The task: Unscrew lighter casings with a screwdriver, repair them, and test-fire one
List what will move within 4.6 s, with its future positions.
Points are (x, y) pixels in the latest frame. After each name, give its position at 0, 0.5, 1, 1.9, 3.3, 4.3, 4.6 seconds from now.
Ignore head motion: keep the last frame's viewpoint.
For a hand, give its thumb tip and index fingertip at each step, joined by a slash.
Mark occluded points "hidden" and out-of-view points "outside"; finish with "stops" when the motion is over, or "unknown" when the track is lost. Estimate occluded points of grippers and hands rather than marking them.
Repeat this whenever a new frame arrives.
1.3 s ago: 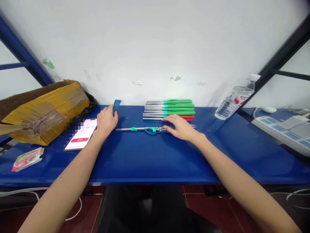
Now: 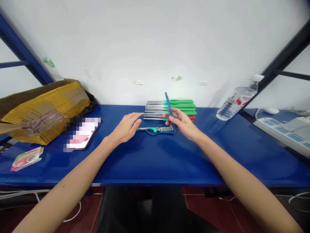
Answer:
blue lighter casing half: (170, 110) (172, 119) (172, 119) (156, 129) (157, 129) (155, 129) (154, 129)
left hand: (141, 120)/(145, 114) (148, 131)/(149, 123) (145, 130)/(147, 128) (146, 131)/(148, 123) (146, 129)/(149, 127) (150, 132)/(152, 128) (150, 132)/(152, 129)
right hand: (170, 116)/(166, 110) (174, 110)/(164, 113) (174, 108)/(163, 113) (154, 135)/(151, 127) (155, 134)/(153, 129) stops

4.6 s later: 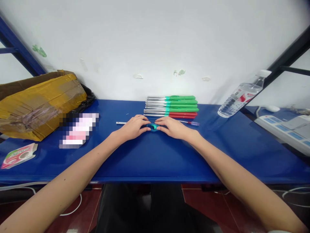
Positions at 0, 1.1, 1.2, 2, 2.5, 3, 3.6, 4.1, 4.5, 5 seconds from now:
blue long-neck utility lighter: (153, 127) (153, 124) (153, 124) (153, 121) (153, 119) (152, 118) (153, 121) (153, 122) (154, 126) (159, 122)
blue lighter casing half: (155, 126) (157, 123) (157, 123) (158, 120) (159, 119) (159, 117) (159, 119) (158, 122) (158, 125) (162, 121)
left hand: (150, 129)/(152, 125) (148, 126)/(150, 123) (148, 126)/(150, 123) (149, 123)/(149, 120) (147, 122)/(148, 118) (148, 124)/(150, 110) (151, 129)/(152, 118) (150, 125)/(154, 120) (152, 127)/(152, 126) (159, 125)/(160, 120)
right hand: (157, 128)/(153, 126) (162, 127)/(161, 126) (161, 127)/(161, 126) (164, 126)/(162, 122) (164, 125)/(162, 117) (166, 118)/(166, 121) (164, 123)/(159, 113) (162, 128)/(158, 119) (160, 129)/(157, 125) (163, 124)/(159, 121)

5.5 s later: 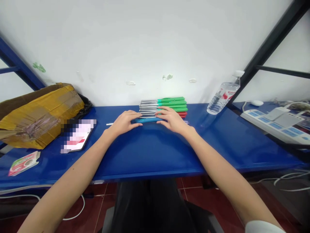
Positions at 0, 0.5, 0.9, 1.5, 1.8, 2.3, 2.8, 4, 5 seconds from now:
blue lighter casing half: (152, 120) (152, 120) (151, 120) (151, 121) (149, 123) (150, 123) (150, 126) (152, 124) (155, 133)
left hand: (143, 125)/(144, 118) (141, 124)/(142, 121) (143, 123)/(142, 123) (139, 124)/(140, 123) (142, 126)/(142, 125) (144, 127)/(142, 127) (145, 129)/(144, 129) (139, 122)/(142, 121) (144, 115)/(148, 117)
right hand: (157, 123)/(154, 120) (160, 123)/(157, 118) (155, 124)/(154, 117) (155, 124)/(153, 121) (154, 126)/(151, 122) (155, 127)/(152, 123) (154, 129)/(153, 125) (156, 129)/(156, 123) (148, 123)/(143, 130)

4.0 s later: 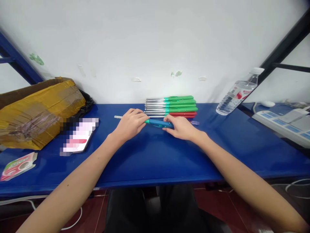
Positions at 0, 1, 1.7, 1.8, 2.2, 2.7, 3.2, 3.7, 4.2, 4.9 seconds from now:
blue lighter casing half: (160, 124) (164, 134) (162, 131) (161, 131) (160, 126) (158, 132) stops
left hand: (146, 122)/(149, 121) (154, 114)/(156, 116) (149, 108)/(158, 117) (148, 107)/(156, 116) (142, 109)/(154, 112) (142, 108)/(149, 106) (144, 113)/(152, 114) stops
right hand: (164, 129)/(164, 123) (157, 123)/(151, 131) (155, 123)/(151, 128) (155, 122)/(149, 128) (155, 119)/(150, 123) (151, 124)/(149, 128) (152, 126)/(153, 131) stops

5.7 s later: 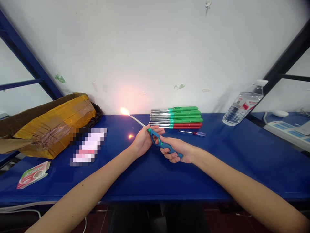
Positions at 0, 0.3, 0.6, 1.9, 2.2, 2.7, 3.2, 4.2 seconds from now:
blue long-neck utility lighter: (158, 138) (158, 139) (157, 139) (158, 138) (160, 138) (159, 138) (161, 137) (162, 132)
blue lighter casing half: (166, 146) (166, 146) (166, 147) (164, 138) (166, 138) (167, 138) (168, 137) (169, 132)
left hand: (151, 125)/(158, 127) (151, 127)/(158, 128) (150, 127)/(158, 128) (159, 142)/(159, 129) (159, 141)/(159, 137) (152, 139)/(153, 137) (153, 139)/(153, 136) (152, 131)/(154, 133)
right hand: (159, 137)/(158, 144) (159, 137)/(159, 144) (158, 139)/(156, 144) (166, 137)/(162, 135) (165, 142)/(162, 134) (166, 143)/(165, 134) (167, 143)/(168, 136) (167, 139)/(166, 129)

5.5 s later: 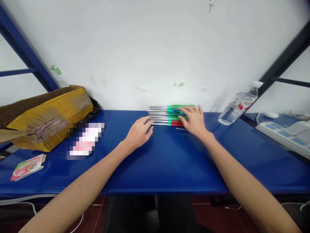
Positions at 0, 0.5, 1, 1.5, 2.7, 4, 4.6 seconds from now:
left hand: (152, 127)/(155, 122) (155, 134)/(157, 131) (154, 136)/(154, 130) (159, 145)/(153, 129) stops
right hand: (180, 116)/(177, 110) (180, 119)/(178, 113) (177, 118)/(175, 114) (160, 143)/(158, 131) (160, 143)/(158, 131) (160, 143)/(158, 131) (164, 140)/(166, 127)

